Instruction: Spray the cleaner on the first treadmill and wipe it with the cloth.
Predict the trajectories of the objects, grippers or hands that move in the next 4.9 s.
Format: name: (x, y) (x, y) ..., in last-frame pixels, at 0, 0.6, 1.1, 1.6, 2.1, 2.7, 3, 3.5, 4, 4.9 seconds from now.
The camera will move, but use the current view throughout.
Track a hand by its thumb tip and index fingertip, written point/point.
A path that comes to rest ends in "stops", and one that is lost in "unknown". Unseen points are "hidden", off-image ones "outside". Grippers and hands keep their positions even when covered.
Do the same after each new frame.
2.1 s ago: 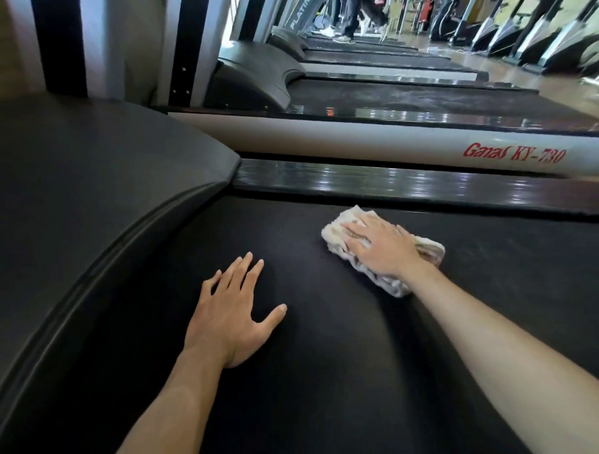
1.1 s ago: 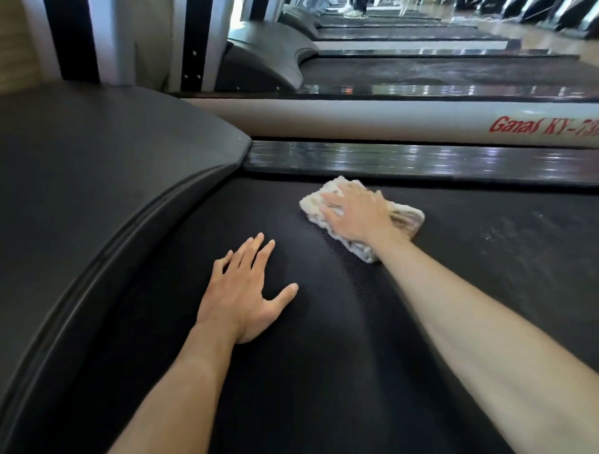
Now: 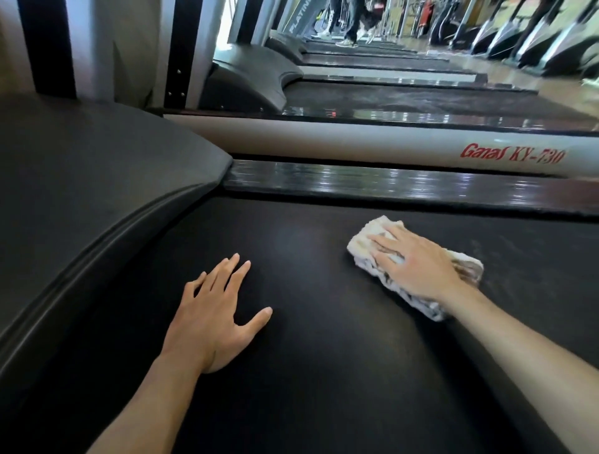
white cloth with brown pattern: (414, 267) (395, 252) (395, 291) (430, 339) (444, 326) (454, 430) (448, 376) (448, 430) outside outside
left hand: (267, 306)/(247, 255) (269, 304)/(247, 256) (269, 304)/(248, 257) (272, 309)/(250, 260) (311, 324)/(325, 268) (309, 393)/(344, 298) (301, 396)/(349, 309) outside/(271, 371) outside/(211, 358) outside/(251, 372)
right hand: (374, 248)/(368, 237) (357, 237)/(357, 228) (361, 286)/(343, 270) (388, 336)/(368, 311) (405, 318)/(385, 293) (405, 432)/(370, 381) (399, 363)/(375, 331) (390, 421)/(366, 372) outside outside/(359, 444)

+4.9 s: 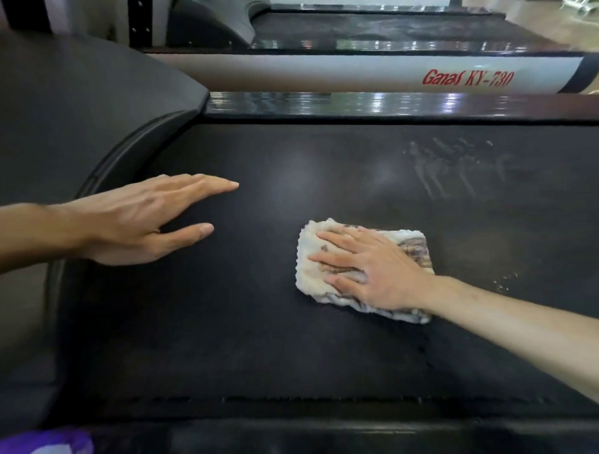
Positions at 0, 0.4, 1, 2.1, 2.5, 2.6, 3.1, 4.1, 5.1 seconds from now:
white cloth with brown pattern: (364, 271) (369, 273) (421, 321) (490, 305) (516, 320) (510, 324) (526, 299) (537, 308) (541, 270)
left hand: (210, 228)/(238, 183) (295, 233)/(319, 184) (366, 200)/(361, 165) (374, 275)/(366, 241) (406, 284)/(389, 252) (407, 287)/(393, 253) (445, 261)/(423, 225) (444, 292)/(425, 253) (440, 267)/(417, 228)
right hand: (327, 272)/(312, 253) (332, 276)/(311, 254) (386, 337)/(358, 310) (448, 299)/(425, 276) (471, 302)/(452, 269) (465, 317)/(444, 284) (491, 300)/(455, 268) (510, 318)/(467, 289) (507, 266)/(478, 246)

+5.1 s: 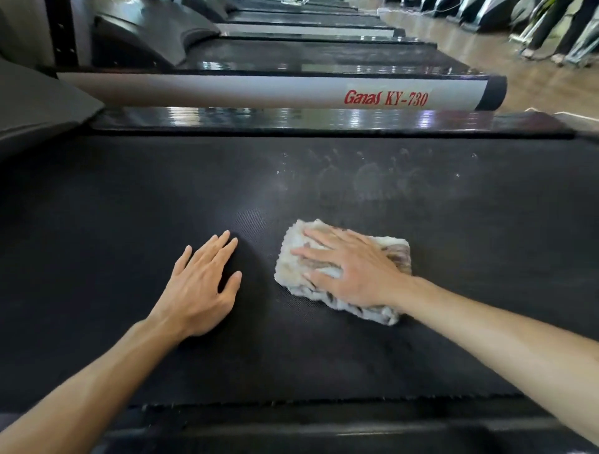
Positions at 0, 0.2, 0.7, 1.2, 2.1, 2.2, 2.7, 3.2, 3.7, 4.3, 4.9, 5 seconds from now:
white cloth with brown pattern: (343, 271) (317, 278) (343, 242) (320, 221) (307, 202) (315, 203) (312, 183) (296, 176) (288, 177) (315, 163) (307, 161) (325, 161)
left hand: (236, 269)/(234, 232) (235, 250)/(231, 216) (240, 225)/(236, 197) (240, 220)/(239, 195) (248, 194)/(244, 173) (248, 195)/(245, 173) (250, 194)/(236, 168) (250, 193)/(234, 169) (250, 193)/(230, 169) (249, 193)/(230, 169) (252, 199)/(230, 173) (252, 199)/(230, 173)
right hand: (305, 268)/(292, 248) (281, 282)/(268, 260) (310, 238)/(300, 223) (286, 215)/(281, 202) (279, 197)/(272, 186) (287, 198)/(279, 188) (283, 174)/(282, 166) (267, 168)/(266, 162) (263, 170)/(260, 165) (287, 151)/(286, 150) (278, 148)/(288, 142) (296, 144)/(308, 144)

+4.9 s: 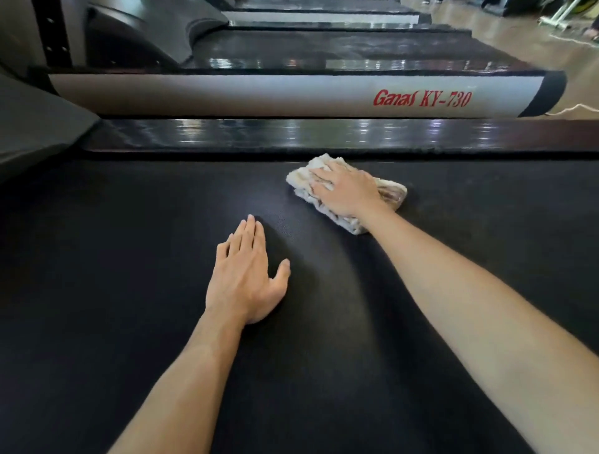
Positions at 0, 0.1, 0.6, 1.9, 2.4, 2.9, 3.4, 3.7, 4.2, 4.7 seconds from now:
white cloth with brown pattern: (346, 193) (369, 192) (312, 200) (397, 229) (467, 235) (438, 190) (407, 199) (429, 212) (447, 228) (439, 248)
left hand: (285, 257)/(255, 218) (285, 256)/(255, 218) (285, 257)/(255, 219) (283, 259)/(260, 224) (378, 250)/(356, 212) (382, 247)/(358, 211) (380, 248)/(354, 210) (378, 247)/(351, 209) (377, 250)/(350, 213) (385, 296)/(361, 249)
right hand: (312, 179)/(321, 165) (335, 173)/(346, 168) (281, 193)/(282, 178) (363, 222)/(354, 213) (427, 220)/(418, 204) (409, 174)/(409, 165) (373, 193)/(371, 181) (397, 196)/(396, 190) (408, 213)/(404, 201) (405, 231)/(399, 220)

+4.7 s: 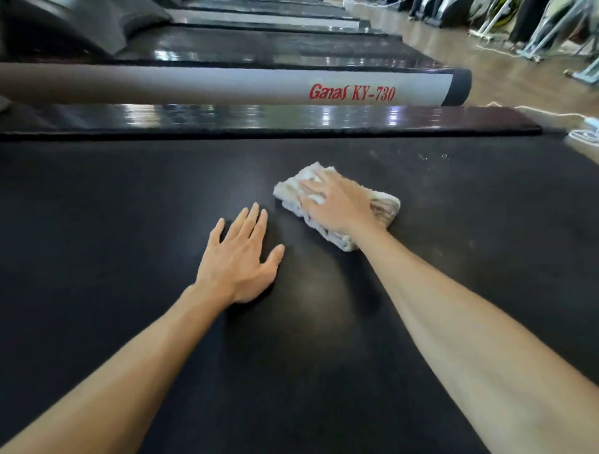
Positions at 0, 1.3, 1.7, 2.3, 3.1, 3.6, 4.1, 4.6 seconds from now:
white cloth with brown pattern: (337, 206) (348, 221) (367, 267) (393, 280) (426, 338) (403, 353) (386, 354) (393, 380)
left hand: (280, 242)/(262, 206) (276, 242)/(258, 206) (287, 288)/(268, 239) (284, 333)/(276, 265) (288, 365)/(285, 286) (274, 357)/(282, 287) stops
right hand: (304, 190)/(304, 185) (311, 213)/(304, 202) (328, 262)/(315, 241) (348, 271)/(337, 249) (374, 334)/(354, 297) (350, 363)/(329, 324) (338, 366)/(316, 325) (347, 398)/(320, 351)

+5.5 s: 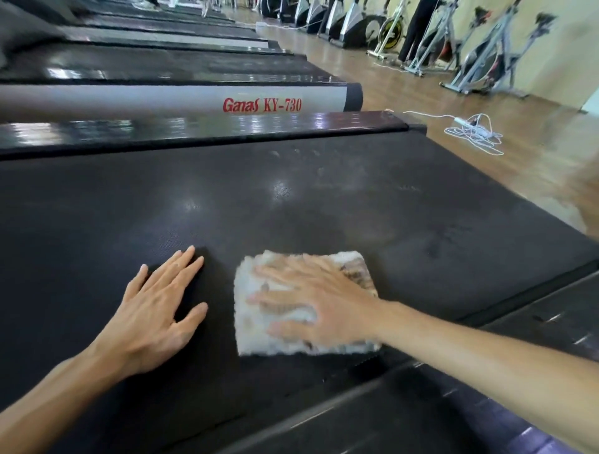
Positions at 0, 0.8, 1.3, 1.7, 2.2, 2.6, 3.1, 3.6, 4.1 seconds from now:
white cloth with brown pattern: (306, 303) (340, 265) (337, 286) (330, 277) (355, 300) (337, 285) (349, 268) (335, 232) (327, 198)
left hand: (198, 303)/(201, 252) (252, 272)/(245, 230) (253, 276)/(248, 233) (253, 273)/(248, 230) (253, 274)/(249, 232) (256, 250)/(251, 214) (259, 227)/(252, 197) (255, 224)/(248, 195) (256, 221)/(249, 192)
right hand: (272, 322)/(252, 291) (306, 275)/(291, 252) (305, 300)/(285, 274) (299, 290)/(281, 265) (323, 317)/(299, 289) (309, 296)/(287, 271) (322, 285)/(301, 263) (311, 242)/(296, 224) (299, 197)/(291, 185)

